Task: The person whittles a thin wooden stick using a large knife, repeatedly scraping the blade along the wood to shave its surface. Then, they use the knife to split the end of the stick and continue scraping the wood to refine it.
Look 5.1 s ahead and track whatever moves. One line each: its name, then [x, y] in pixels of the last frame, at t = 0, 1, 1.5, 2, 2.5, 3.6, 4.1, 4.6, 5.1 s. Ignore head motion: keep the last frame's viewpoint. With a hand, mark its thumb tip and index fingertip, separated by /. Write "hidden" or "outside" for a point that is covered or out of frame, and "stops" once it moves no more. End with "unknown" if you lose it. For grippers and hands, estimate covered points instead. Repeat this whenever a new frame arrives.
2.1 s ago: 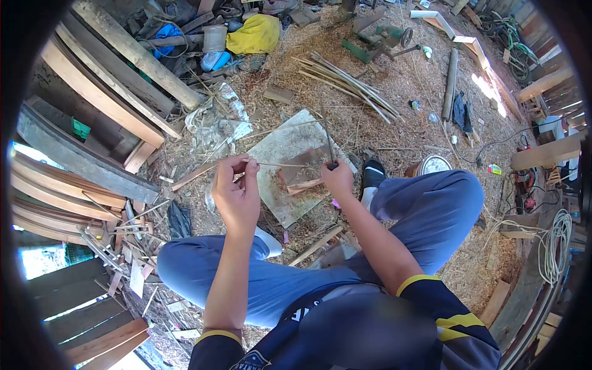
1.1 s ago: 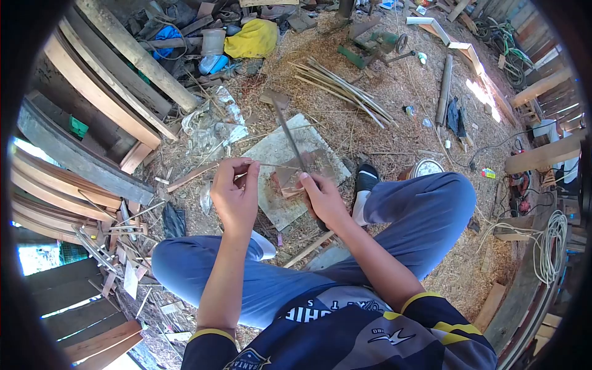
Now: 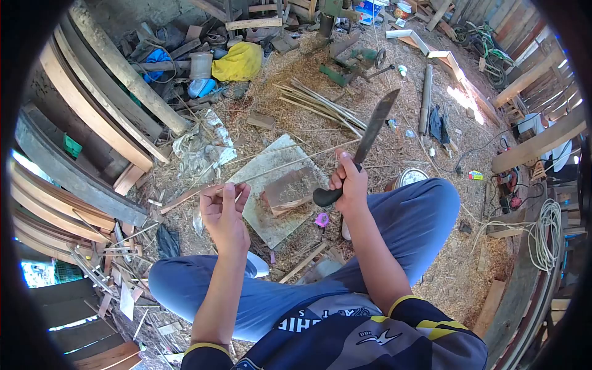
large knife with black handle: [366, 143] [341, 119] [354, 125] [335, 142] [314, 153] [285, 176] [276, 184] [276, 187] [284, 186]
thin wooden stick: [287, 164] [299, 186] [263, 191] [291, 182] [279, 180] [266, 181] [272, 181] [271, 180] [266, 177]
left hand: [228, 187]/[224, 187] [283, 201]/[286, 188] [252, 179]/[252, 175] [271, 178]/[270, 175] [262, 168]/[250, 154] [227, 177]/[240, 181] [244, 175]/[252, 188] [238, 176]/[246, 189] [242, 159]/[249, 174]
right hand: [343, 153]/[336, 153] [311, 165]/[315, 167] [330, 166]/[331, 156] [324, 177]/[324, 173] [308, 184]/[309, 182] [295, 190]/[293, 205] [288, 199]/[289, 216] [288, 202]/[292, 219] [295, 198]/[297, 217]

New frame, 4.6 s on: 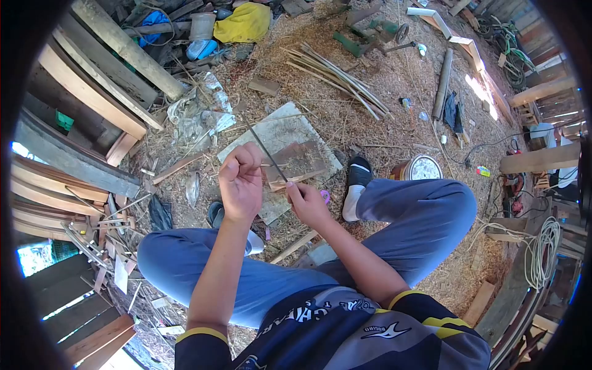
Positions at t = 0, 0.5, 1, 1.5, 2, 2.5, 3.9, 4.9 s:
large knife with black handle: [276, 165] [286, 164] [285, 158] [281, 162] [276, 166] [279, 166] [293, 171] [302, 176]
thin wooden stick: [270, 165] [264, 162] [248, 170] [249, 163] [253, 161] [256, 161] [243, 166] [249, 170]
left hand: [229, 160]/[240, 173] [235, 139]/[244, 156] [224, 140]/[230, 158] [219, 138]/[230, 155] [211, 151]/[225, 163] [203, 153]/[219, 164] [198, 155]/[213, 164] [209, 155]/[220, 163]
right hand: [288, 183]/[292, 201] [297, 178]/[297, 199] [298, 174]/[301, 193] [293, 179]/[296, 192] [291, 182]/[295, 200] [296, 184]/[299, 193] [308, 188]/[313, 195] [312, 188]/[320, 202]

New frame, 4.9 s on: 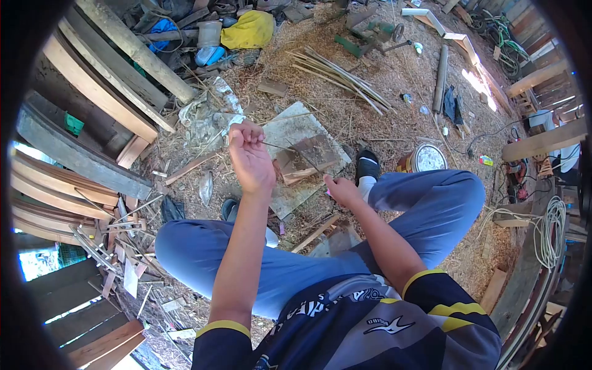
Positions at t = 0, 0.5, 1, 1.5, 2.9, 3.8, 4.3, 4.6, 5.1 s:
large knife with black handle: [314, 166] [285, 159] [279, 157] [294, 154] [292, 154] [285, 152] [293, 153] [298, 155] [286, 155]
thin wooden stick: [273, 145] [281, 149] [291, 150] [293, 147] [292, 144] [290, 148] [295, 149] [290, 150] [289, 150]
left hand: [237, 132]/[246, 141] [244, 140]/[249, 156] [252, 150]/[252, 166] [257, 146]/[256, 163] [255, 141]/[262, 159] [255, 149]/[261, 164] [255, 149]/[260, 165] [250, 150]/[256, 166] [250, 150]/[256, 166]
right hand: [325, 177]/[332, 192] [300, 172]/[300, 176] [299, 174]/[302, 183] [308, 169]/[309, 178] [306, 169]/[306, 179] [302, 169]/[301, 180] [308, 168]/[309, 179] [311, 167]/[313, 181] [302, 172]/[307, 181]

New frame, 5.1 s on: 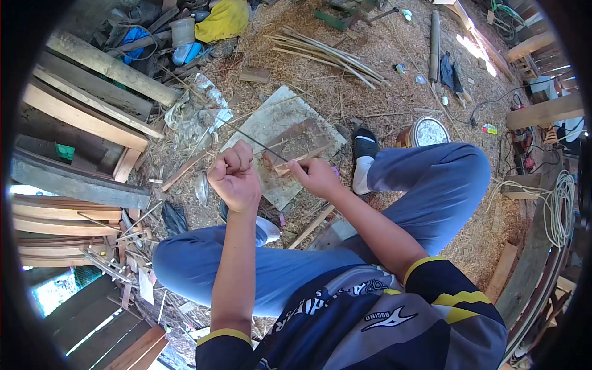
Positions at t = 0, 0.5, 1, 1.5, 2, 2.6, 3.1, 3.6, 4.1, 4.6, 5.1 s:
large knife with black handle: [270, 150] [292, 148] [282, 149] [286, 143] [262, 149] [282, 146] [272, 147] [297, 145] [266, 149] [269, 147] [281, 146]
thin wooden stick: [262, 153] [262, 154] [266, 151] [262, 146] [270, 147] [273, 144] [272, 146] [260, 145] [265, 147] [274, 143] [273, 142]
left hand: [217, 162]/[230, 175] [215, 163]/[229, 175] [219, 163]/[231, 175] [211, 146]/[229, 163] [211, 156]/[231, 169] [219, 155]/[235, 167] [223, 157]/[237, 168] [204, 156]/[221, 165] [204, 157]/[228, 167] [218, 158]/[237, 167] [214, 154]/[234, 164]
right hand: [289, 166]/[297, 173] [304, 160]/[312, 169] [296, 162]/[303, 169] [303, 157]/[312, 167] [284, 166]/[289, 172] [295, 159]/[300, 171] [294, 162]/[299, 172] [311, 157]/[319, 167] [285, 163]/[293, 174] [289, 163]/[294, 174] [296, 160]/[301, 172]

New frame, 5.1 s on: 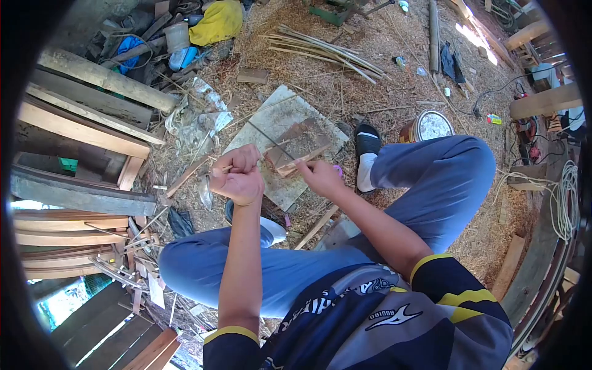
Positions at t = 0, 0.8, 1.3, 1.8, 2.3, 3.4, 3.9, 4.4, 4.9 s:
thin wooden stick: [269, 149] [253, 150] [266, 154] [268, 152] [265, 155] [261, 151] stops
left hand: [210, 166]/[232, 173] [190, 154]/[220, 161] [213, 172]/[231, 178] [219, 168]/[236, 175] [212, 171]/[231, 177] [212, 157]/[234, 161] [213, 159]/[235, 165] stops
right hand: [297, 162]/[303, 173] [296, 152]/[303, 160] [293, 164]/[300, 174] [293, 164]/[299, 175] [300, 161]/[307, 175] [289, 161]/[297, 171] [298, 161]/[306, 172] [306, 162]/[314, 169] [307, 164]/[316, 175]

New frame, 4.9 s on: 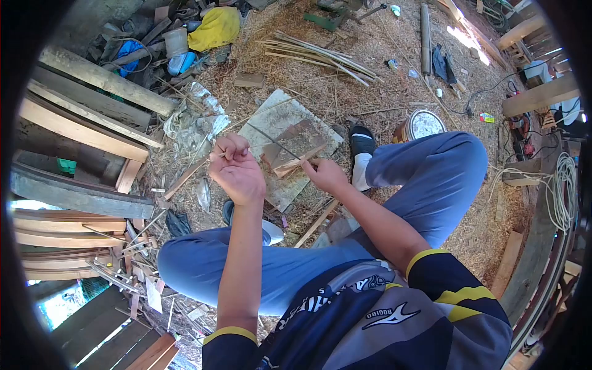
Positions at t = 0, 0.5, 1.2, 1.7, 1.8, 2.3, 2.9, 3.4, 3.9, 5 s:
left hand: [210, 153]/[230, 158] [213, 150]/[230, 156] [208, 149]/[226, 153] [211, 146]/[228, 150] [212, 144]/[228, 150] [211, 147]/[228, 153] [216, 150]/[232, 156] [221, 153]/[237, 159] stops

